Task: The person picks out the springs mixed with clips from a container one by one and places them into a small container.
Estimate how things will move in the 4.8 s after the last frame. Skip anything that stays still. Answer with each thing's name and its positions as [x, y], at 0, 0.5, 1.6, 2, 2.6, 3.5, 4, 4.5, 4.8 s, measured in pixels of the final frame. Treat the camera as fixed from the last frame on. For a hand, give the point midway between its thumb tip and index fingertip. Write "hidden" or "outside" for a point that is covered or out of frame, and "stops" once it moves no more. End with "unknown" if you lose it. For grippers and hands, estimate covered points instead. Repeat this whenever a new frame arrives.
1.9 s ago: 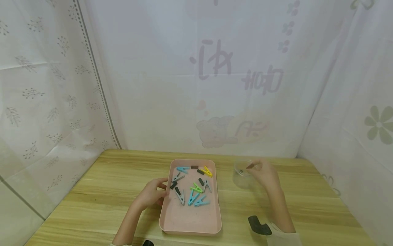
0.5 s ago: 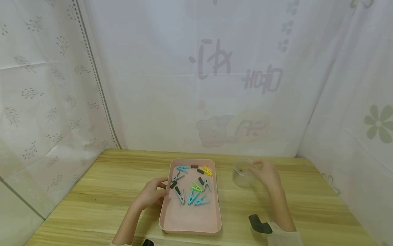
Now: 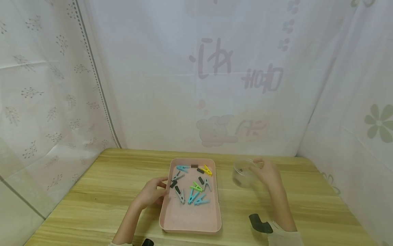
right hand: [259, 164] [259, 163] [253, 161] [249, 159] [242, 159] [228, 158] [224, 159] [220, 159] [218, 159]

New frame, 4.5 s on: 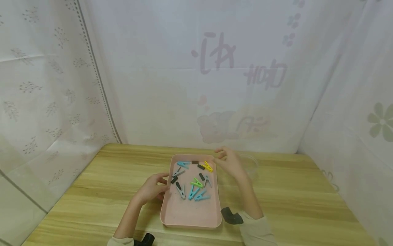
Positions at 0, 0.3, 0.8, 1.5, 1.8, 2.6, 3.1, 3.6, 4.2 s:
right hand: [221, 156] [219, 156] [215, 158] [211, 164] [210, 166] [209, 174] stops

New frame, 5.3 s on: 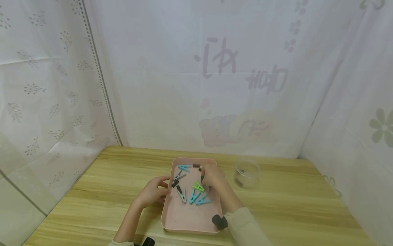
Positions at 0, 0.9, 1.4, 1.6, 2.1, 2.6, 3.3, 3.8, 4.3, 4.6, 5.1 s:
small black coil spring: [202, 178] [201, 174] [202, 172] [203, 170] [205, 169] [207, 167] [209, 167] [211, 166] [213, 166] stops
right hand: [211, 182] [209, 176] [208, 173] [209, 172] [212, 171] [214, 170] [216, 169] [218, 167] [220, 167] stops

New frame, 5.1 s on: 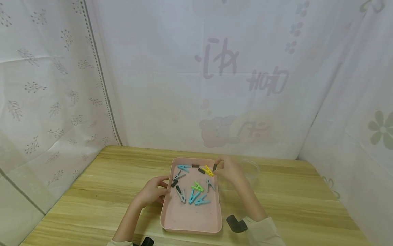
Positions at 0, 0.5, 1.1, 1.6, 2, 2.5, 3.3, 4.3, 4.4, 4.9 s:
small black coil spring: [215, 167] [216, 167] [218, 166] [220, 166] [220, 166] [220, 165] [223, 164] [229, 164] [229, 164] [232, 164]
right hand: [222, 169] [223, 169] [225, 168] [227, 168] [227, 168] [227, 167] [230, 166] [236, 166] [236, 166] [239, 166]

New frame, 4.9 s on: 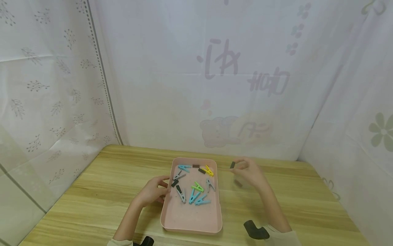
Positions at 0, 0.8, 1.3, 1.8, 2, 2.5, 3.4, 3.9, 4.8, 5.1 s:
small black coil spring: [233, 165] [237, 166] [240, 167] [243, 167] [244, 168] [247, 169] [251, 170] [253, 171] [249, 186] [249, 186]
right hand: [240, 167] [244, 167] [247, 168] [250, 168] [251, 169] [254, 169] [258, 171] stops

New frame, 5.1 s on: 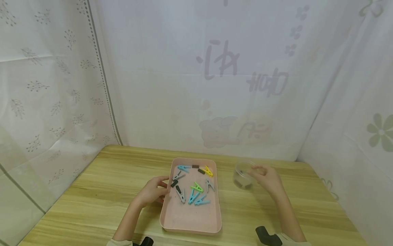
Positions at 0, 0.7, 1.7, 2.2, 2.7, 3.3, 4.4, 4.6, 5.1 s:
right hand: [257, 170] [251, 169] [240, 168] [234, 168] [227, 167] [223, 168] [217, 165] [215, 165] [213, 166]

